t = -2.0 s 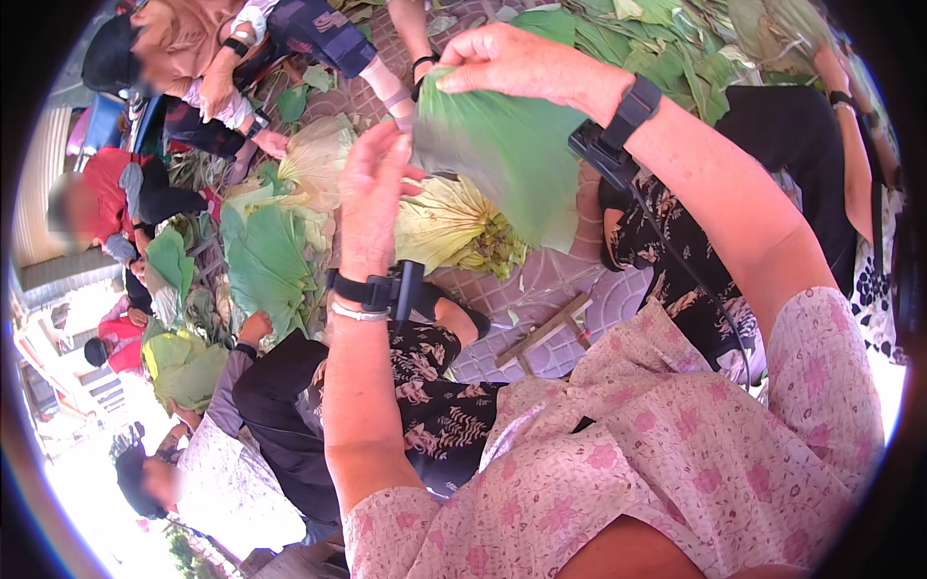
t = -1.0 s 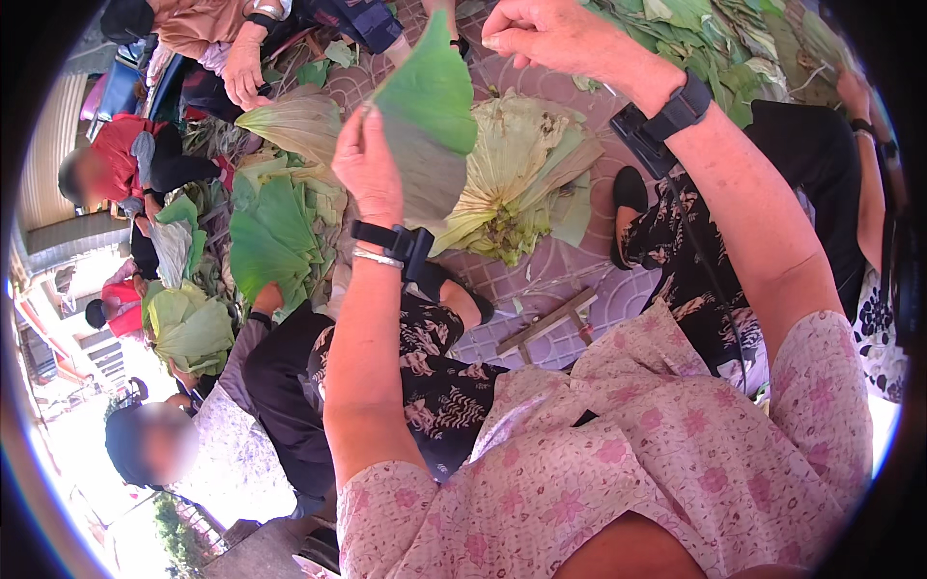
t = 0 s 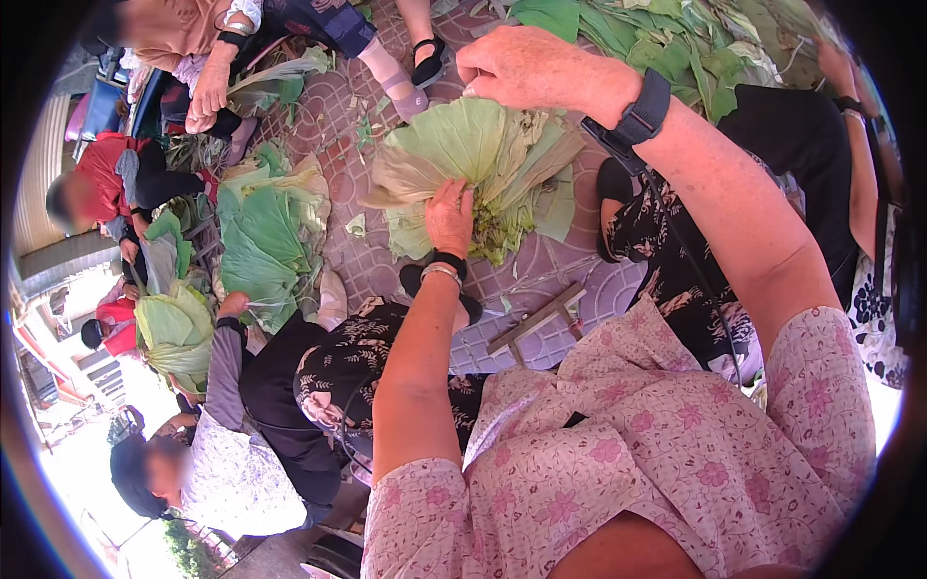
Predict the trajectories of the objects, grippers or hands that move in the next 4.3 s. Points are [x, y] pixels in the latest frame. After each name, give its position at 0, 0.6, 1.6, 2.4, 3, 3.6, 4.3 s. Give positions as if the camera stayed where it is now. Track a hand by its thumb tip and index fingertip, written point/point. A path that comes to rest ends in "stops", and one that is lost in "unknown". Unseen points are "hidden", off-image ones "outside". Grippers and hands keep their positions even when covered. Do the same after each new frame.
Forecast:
large fan-folded green lotus leaf: [442, 149] [441, 165] [446, 160] [445, 165] [436, 163] [443, 164] [435, 171]
left hand: [467, 190]/[460, 179] [478, 208]/[468, 193] [491, 184]/[476, 170] [494, 171]/[479, 166] [486, 185]/[457, 171] [438, 196]/[417, 195] [402, 232]/[404, 233]
right hand: [473, 87]/[479, 78] [478, 97]/[486, 84] [484, 34]/[495, 33] [516, 55]/[514, 48] [502, 59]/[516, 54] [491, 82]/[499, 73] [481, 115]/[484, 101]

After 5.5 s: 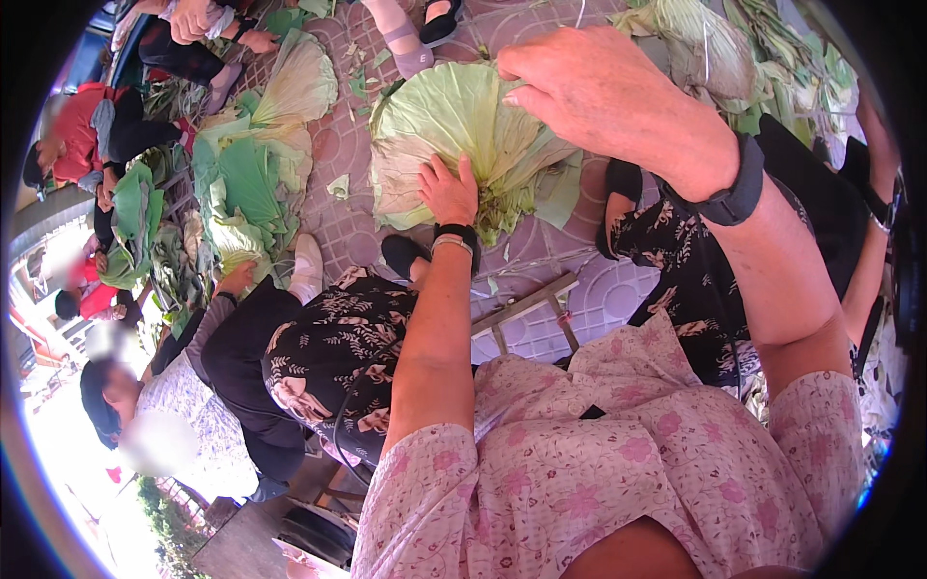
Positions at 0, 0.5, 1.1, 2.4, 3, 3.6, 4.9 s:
left hand: [458, 159]/[423, 158] [497, 172]/[475, 147] [476, 157]/[468, 153] [472, 140]/[461, 143] [472, 143]/[464, 130] [493, 128]/[487, 116] [535, 138]/[530, 121]
right hand: [516, 92]/[524, 74] [549, 49]/[554, 48] [542, 22]/[529, 10] [537, 25]/[523, 20] [542, 30]/[526, 23] [550, 28]/[536, 21] [570, 44]/[573, 37]

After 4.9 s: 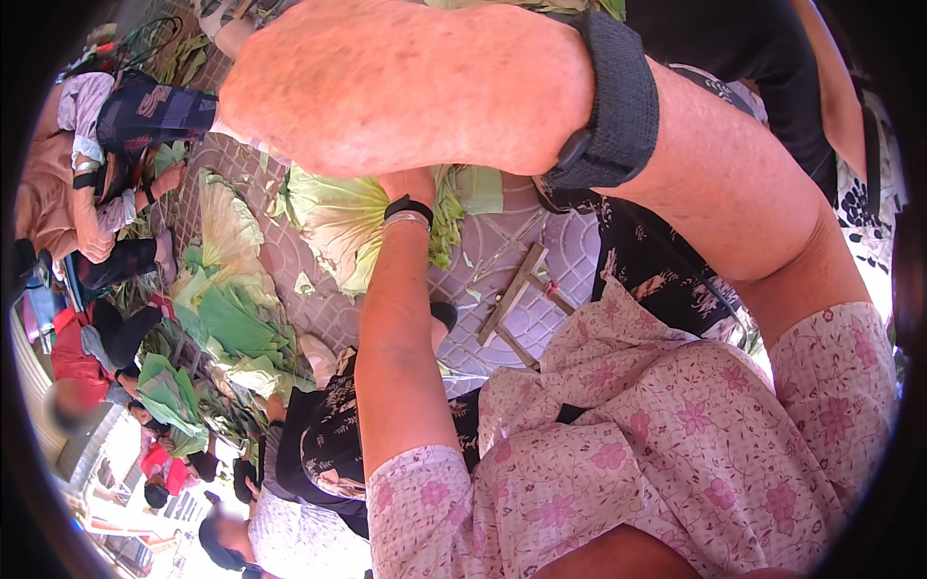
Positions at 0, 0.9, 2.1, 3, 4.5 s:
large fan-folded green lotus leaf: [342, 214] [339, 194] [336, 207] [326, 221] [332, 231]
left hand: [429, 143]/[418, 128] [387, 225]/[358, 228] [343, 270]/[339, 268] [394, 201]/[371, 197] [408, 207]/[365, 203]
right hand: [305, 125]/[308, 110] [295, 126]/[305, 100] [301, 161]/[310, 137] [314, 152]/[326, 138] [308, 140]/[296, 137]

